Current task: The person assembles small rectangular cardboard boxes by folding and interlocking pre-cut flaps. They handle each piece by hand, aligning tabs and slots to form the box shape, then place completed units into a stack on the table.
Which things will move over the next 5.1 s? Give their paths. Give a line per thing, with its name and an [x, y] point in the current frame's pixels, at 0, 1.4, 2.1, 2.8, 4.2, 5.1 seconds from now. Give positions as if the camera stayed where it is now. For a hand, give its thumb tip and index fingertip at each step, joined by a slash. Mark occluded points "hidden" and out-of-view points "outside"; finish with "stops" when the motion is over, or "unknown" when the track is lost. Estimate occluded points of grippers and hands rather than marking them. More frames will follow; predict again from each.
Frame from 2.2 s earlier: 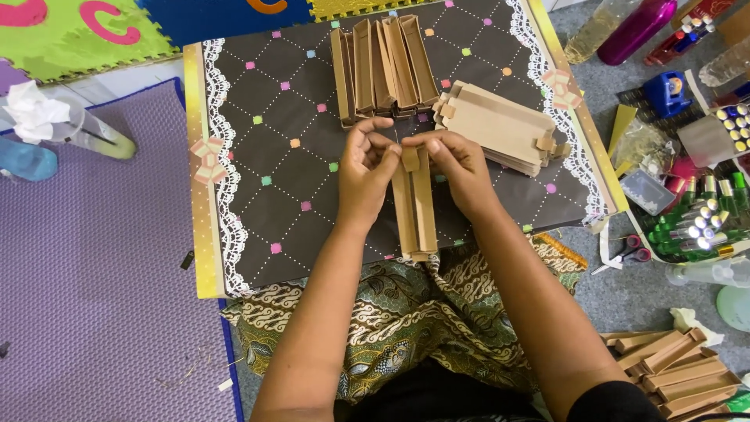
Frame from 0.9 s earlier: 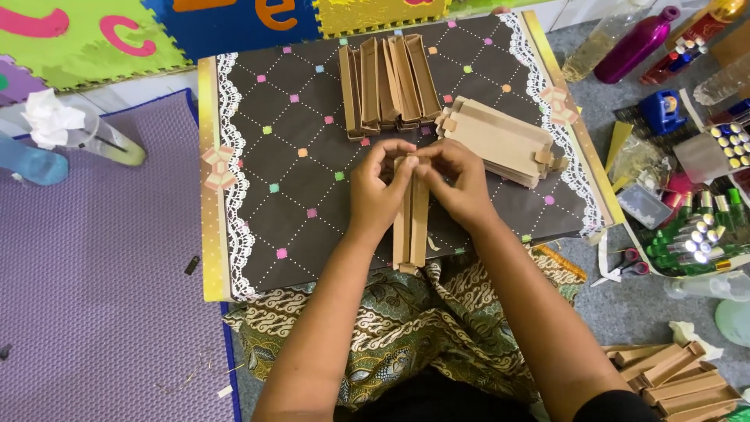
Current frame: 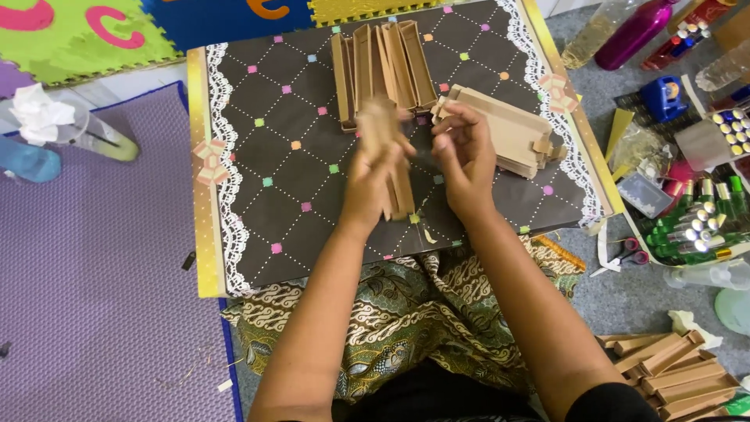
brown cardboard box: [388, 162] [333, 150] [348, 152] [412, 175] [404, 192] [386, 144]
left hand: [396, 140]/[405, 122] [297, 133]/[327, 122] [311, 135]/[340, 127] [409, 155]/[412, 113] [415, 162]/[419, 137] [372, 154]/[394, 127]
right hand: [441, 134]/[449, 108] [376, 201]/[384, 185] [377, 204]/[388, 163] [450, 134]/[446, 112] [432, 142]/[433, 135] [418, 164]/[419, 157]

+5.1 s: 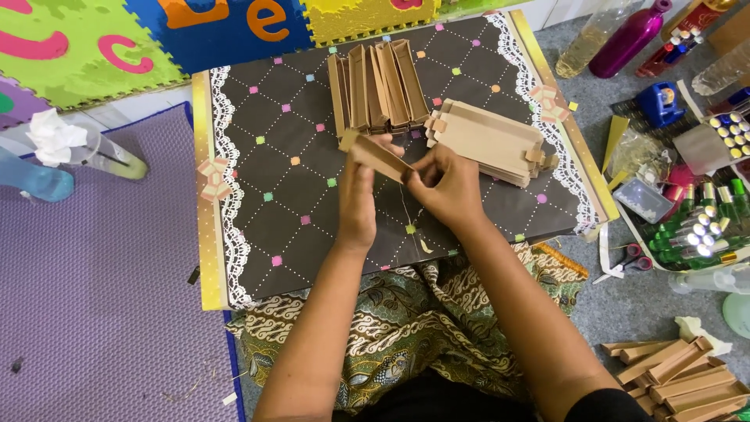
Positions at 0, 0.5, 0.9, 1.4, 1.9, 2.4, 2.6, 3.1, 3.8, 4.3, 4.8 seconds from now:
brown cardboard box: [380, 158] [421, 196] [413, 191] [410, 194] [409, 200] [412, 207] [411, 211] [406, 165] [370, 156] [366, 161] [379, 166]
left hand: [364, 169]/[386, 142] [424, 175]/[433, 168] [413, 168]/[429, 173] [412, 170]/[428, 177] [414, 167]/[423, 166] [423, 173]/[424, 179] [423, 175]/[423, 182] [407, 180]/[401, 145] [330, 150]/[337, 144] [331, 148]/[341, 148] [346, 148]/[360, 152]
right hand: [413, 176]/[413, 169] [440, 151]/[452, 136] [452, 145]/[431, 140] [443, 146]/[463, 119] [428, 152]/[422, 136] [426, 157]/[427, 149] [423, 163]/[420, 148] [449, 155]/[447, 146] [410, 160]/[415, 149] [403, 170]/[411, 162] [393, 179]/[398, 168]

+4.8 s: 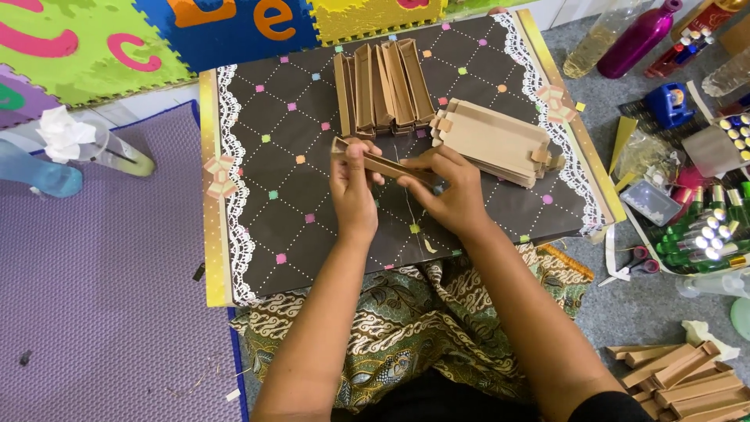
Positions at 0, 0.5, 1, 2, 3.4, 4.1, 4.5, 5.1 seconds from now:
brown cardboard box: [384, 165] [370, 127] [407, 57] [409, 87] stops
brown cardboard box blank: [495, 137] [495, 137] [495, 137] [473, 153] [401, 194] [406, 198] [405, 202] [407, 208]
left hand: [352, 146]/[366, 150] [315, 152]/[326, 126] [348, 151]/[356, 132] [399, 172]/[412, 160] [394, 225]/[393, 221] [396, 224]/[397, 217] [396, 216]/[399, 206] [393, 209]/[394, 207]
right hand: [398, 178]/[403, 167] [396, 180]/[402, 172] [417, 119]/[425, 117] [477, 172]/[472, 167] [432, 220]/[440, 213] [428, 216]/[429, 207] [425, 210]/[426, 199] [422, 211]/[425, 205]

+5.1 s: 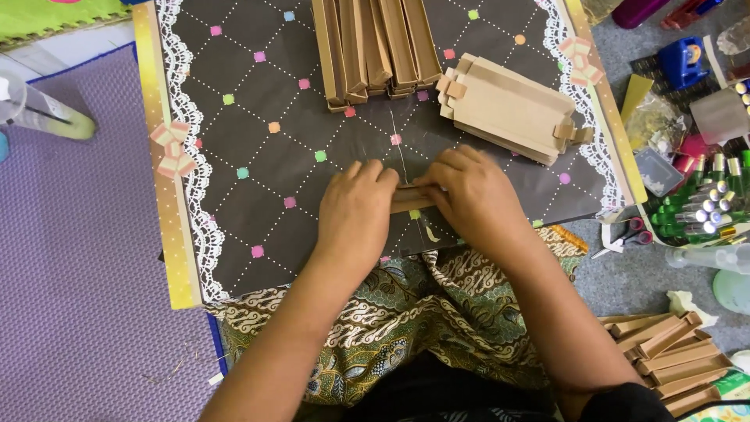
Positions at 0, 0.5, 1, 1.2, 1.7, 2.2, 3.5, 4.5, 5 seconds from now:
brown cardboard box blank: [410, 197] [410, 196] [414, 197] [413, 195] [414, 196] [416, 198] [408, 191] [420, 182] [419, 187]
left hand: [389, 191]/[390, 188] [378, 213]/[395, 194] [385, 219]/[399, 205] [384, 226]/[398, 210] [396, 229]/[398, 207] [396, 213]/[402, 208] [420, 233]/[404, 192] [422, 185]/[392, 136] [424, 188]/[414, 146]
right hand: [423, 193]/[427, 186] [441, 193]/[427, 195] [454, 186]/[449, 191] [464, 204]/[446, 199] [441, 208]/[439, 196] [434, 204]/[442, 199] [415, 219]/[412, 186] [435, 165]/[433, 121] [417, 178]/[425, 133]

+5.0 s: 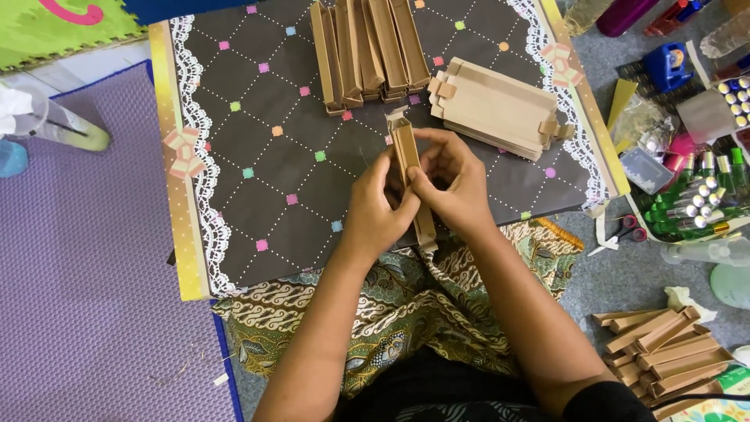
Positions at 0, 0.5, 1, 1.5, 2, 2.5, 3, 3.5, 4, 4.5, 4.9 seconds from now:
brown cardboard box blank: [412, 181] [418, 190] [403, 201] [402, 207] [407, 211] [405, 212] [402, 210] [362, 162] [412, 188] [402, 200] [400, 201]
left hand: [417, 181]/[406, 143] [409, 184]/[394, 134] [403, 186]/[400, 146] [402, 185]/[397, 152] [411, 188]/[412, 153] [417, 188]/[416, 153] [396, 173]/[421, 151] [362, 170]/[365, 140] [420, 174]/[432, 177] [414, 182]/[417, 210] [412, 178]/[416, 209]
right hand: [410, 172]/[416, 131] [425, 176]/[422, 129] [417, 158]/[427, 117] [429, 153]/[418, 143] [422, 154]/[420, 142] [427, 155]/[426, 136] [430, 155]/[428, 145] [412, 171]/[418, 166] [417, 166]/[437, 138] [437, 156]/[427, 149] [428, 157]/[423, 151]

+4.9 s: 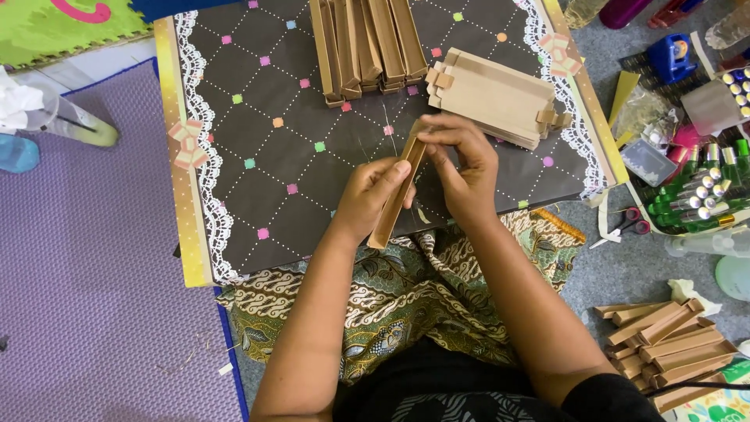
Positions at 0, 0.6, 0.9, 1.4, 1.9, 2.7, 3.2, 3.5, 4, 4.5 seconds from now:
brown cardboard box blank: [398, 185] [396, 196] [401, 197] [411, 173] [367, 136] [343, 157] [366, 149] [363, 145] [372, 144] [369, 146]
left hand: [410, 161]/[414, 193] [405, 157]/[420, 166] [415, 161]/[429, 173] [409, 187]/[409, 129] [371, 147]/[378, 125] [289, 152]/[285, 141] [304, 145]/[302, 140] [304, 144]/[297, 123] [337, 146]/[329, 115] [366, 144]/[372, 134]
right hand: [426, 142]/[420, 135] [419, 146]/[420, 130] [422, 143]/[423, 136] [445, 136]/[449, 121] [415, 155]/[422, 126] [387, 176]/[399, 174] [410, 157]/[416, 115] [405, 156]/[405, 137] [400, 157]/[401, 141] [398, 160]/[403, 150]

